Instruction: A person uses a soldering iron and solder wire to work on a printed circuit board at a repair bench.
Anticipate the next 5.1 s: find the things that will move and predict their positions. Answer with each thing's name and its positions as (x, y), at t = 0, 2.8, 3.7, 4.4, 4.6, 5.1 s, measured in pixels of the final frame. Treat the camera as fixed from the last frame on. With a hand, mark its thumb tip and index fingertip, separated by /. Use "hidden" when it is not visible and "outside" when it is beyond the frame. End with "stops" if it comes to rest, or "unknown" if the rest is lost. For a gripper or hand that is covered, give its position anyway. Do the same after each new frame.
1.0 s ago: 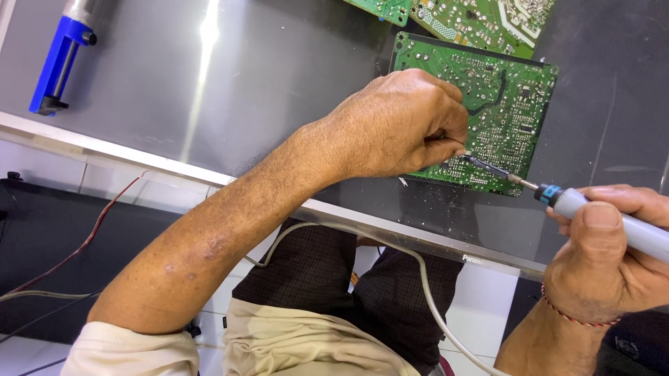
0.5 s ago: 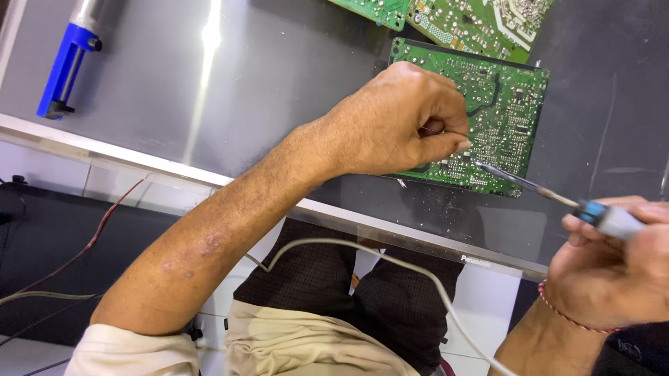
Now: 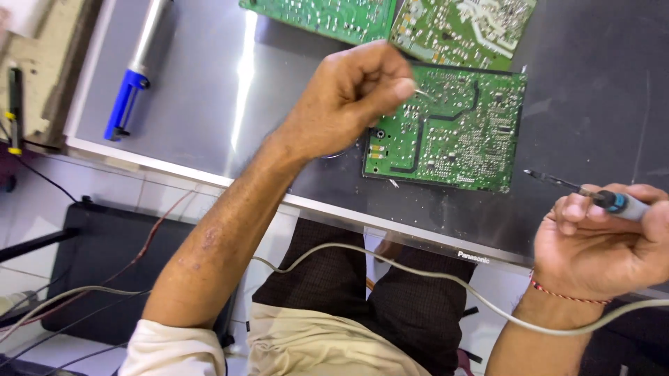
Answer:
grey-blue soldering iron: (613, 202) (626, 197) (571, 110) (519, 121) (517, 123) (512, 129)
short piece of solder wire: (422, 93) (355, 102) (361, 94) (389, 105) (400, 111) (402, 114)
left hand: (407, 85)/(399, 100) outside (359, 105)/(359, 91) (385, 112)/(385, 104) (392, 115)/(394, 111) (396, 115)/(393, 114)
right hand: (657, 206)/(627, 200) outside/(640, 197) (632, 82)/(605, 97) (579, 94)/(564, 108) (571, 97)/(556, 111) (562, 105)/(550, 118)

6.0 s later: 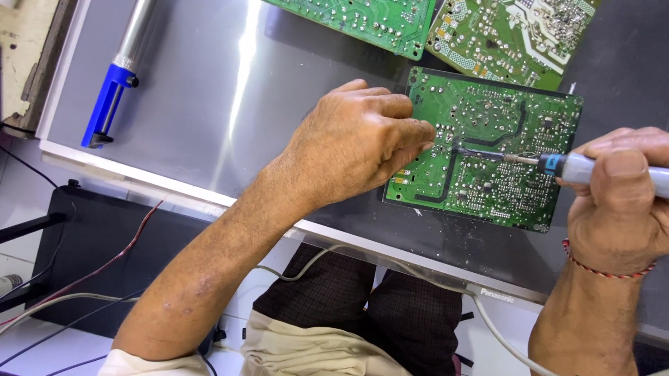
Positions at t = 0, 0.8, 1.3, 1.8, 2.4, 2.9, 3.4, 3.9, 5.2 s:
left hand: (427, 140)/(427, 138) (429, 138)/(430, 136) (430, 139)/(428, 138) (421, 139)/(421, 141) (423, 141)/(422, 142) (423, 140)/(420, 144) (423, 142)/(424, 141) (423, 141)/(424, 140) (413, 137)/(413, 147)
right hand: (619, 154)/(601, 159) (618, 157)/(602, 163) (621, 158)/(605, 164) (626, 162)/(612, 168) (616, 158)/(598, 166) (615, 160)/(599, 167) (616, 160)/(604, 166) stops

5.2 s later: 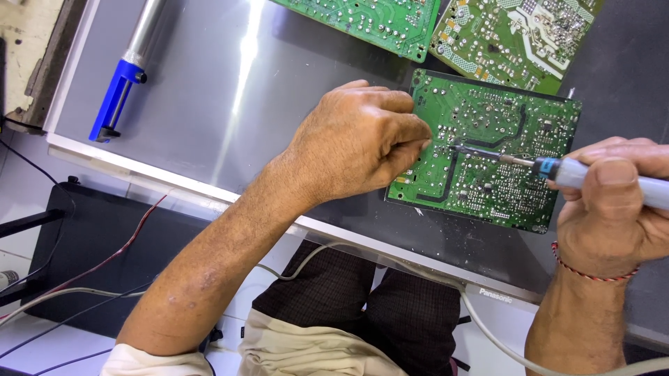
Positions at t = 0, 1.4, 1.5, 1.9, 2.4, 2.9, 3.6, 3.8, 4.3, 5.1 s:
grey-blue soldering iron: (547, 167) outside outside (659, 117) (657, 119) (621, 146) (636, 172) (632, 164) (599, 172) (595, 172)
short piece of solder wire: (435, 142) (435, 87) (436, 95) (448, 86) (451, 79) (509, 122) (521, 137) (520, 133) (518, 134) (513, 147)
left hand: (417, 138)/(416, 147) (420, 100)/(425, 91) (422, 107)/(429, 93) (435, 91)/(429, 86) (443, 87)/(444, 74) (499, 125)/(499, 130) (519, 134)/(513, 123) (514, 127)/(518, 114) (518, 126)/(503, 122) (511, 140)/(494, 133)
right hand: (611, 163)/(604, 169) outside outside outside outside outside outside outside (666, 152)/(660, 176) (665, 153)/(659, 169)

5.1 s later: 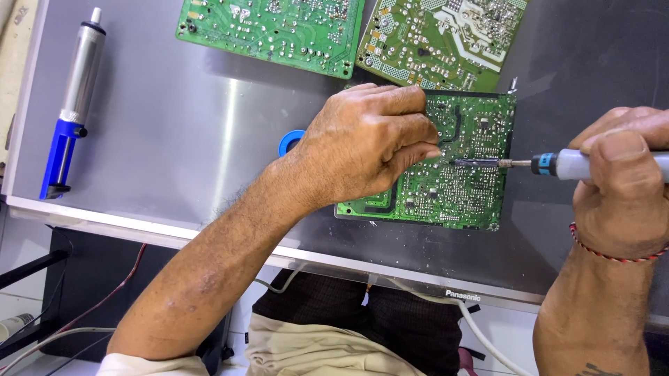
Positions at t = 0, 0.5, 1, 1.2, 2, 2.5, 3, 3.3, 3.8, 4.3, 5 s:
right hand: (606, 139)/(605, 155) (604, 141)/(601, 157) (602, 141)/(603, 158) (603, 143)/(600, 163) (604, 146)/(604, 161) (604, 146)/(603, 163) (604, 148)/(601, 164) (606, 147)/(601, 163) (606, 145)/(599, 164) (603, 149)/(598, 178) (597, 158)/(643, 188)

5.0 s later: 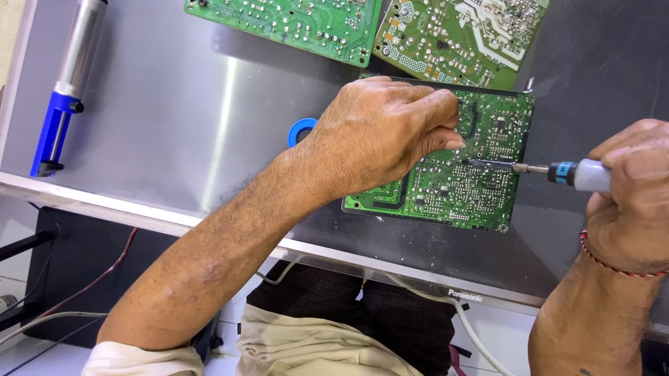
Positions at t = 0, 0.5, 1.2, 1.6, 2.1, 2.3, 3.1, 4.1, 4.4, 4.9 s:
grey-blue soldering iron: (562, 172) (564, 169) (558, 171) (541, 173) (540, 177) (541, 177) (560, 162) (572, 159) (562, 161) (553, 165)
short piece of solder wire: (464, 148) (465, 148) (462, 120) (458, 113) (457, 145) (456, 146) (456, 150) (455, 149) (455, 151) (456, 142)
left hand: (463, 137)/(443, 127) (459, 141)/(444, 136) (455, 122)/(442, 121) (451, 112)/(442, 108) (457, 136)/(430, 125) (456, 135)/(430, 126) (454, 142)/(434, 127) (454, 142)/(435, 129) (454, 145)/(434, 131) (447, 137)/(438, 137)
right hand: (615, 163)/(664, 196) (622, 153)/(633, 183) (618, 154)/(613, 181) (581, 146)/(581, 175) (588, 159)/(590, 182) (589, 156)/(595, 181) (629, 131)/(612, 158) (629, 140)/(624, 156) (634, 130)/(609, 176) (624, 138)/(612, 166)

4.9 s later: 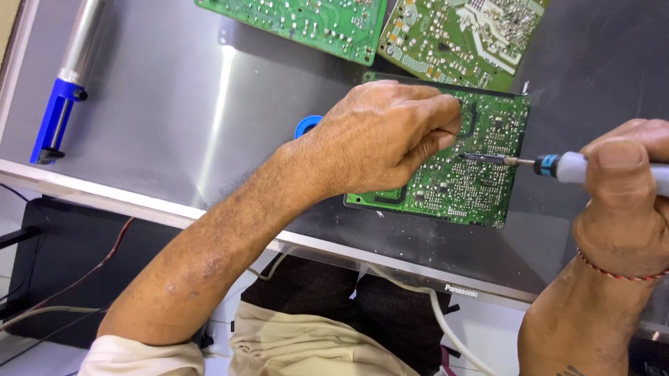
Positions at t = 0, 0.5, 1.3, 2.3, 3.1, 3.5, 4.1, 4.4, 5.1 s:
grey-blue soldering iron: (547, 165) (556, 167) (551, 168) (555, 169) (584, 158) (569, 151) (579, 159) (575, 158) (570, 163)
short piece of solder wire: (458, 140) (458, 151) (458, 153) (458, 148) (468, 105) (448, 134) (470, 140) (474, 139) (478, 151)
left hand: (449, 135)/(440, 135) (461, 145)/(447, 135) (458, 146)/(444, 140) (458, 140)/(443, 134) (459, 106)/(440, 101) (430, 133)/(435, 137) (467, 135)/(459, 130) (471, 138)/(466, 129) (471, 142)/(460, 144)
right hand: (613, 140)/(602, 167) (625, 141)/(610, 169) (625, 145)/(612, 173) (623, 144)/(606, 168) (667, 136)/(635, 154) (643, 118)/(627, 145) (649, 140)/(635, 182) (655, 127)/(649, 173) (648, 135)/(653, 161)

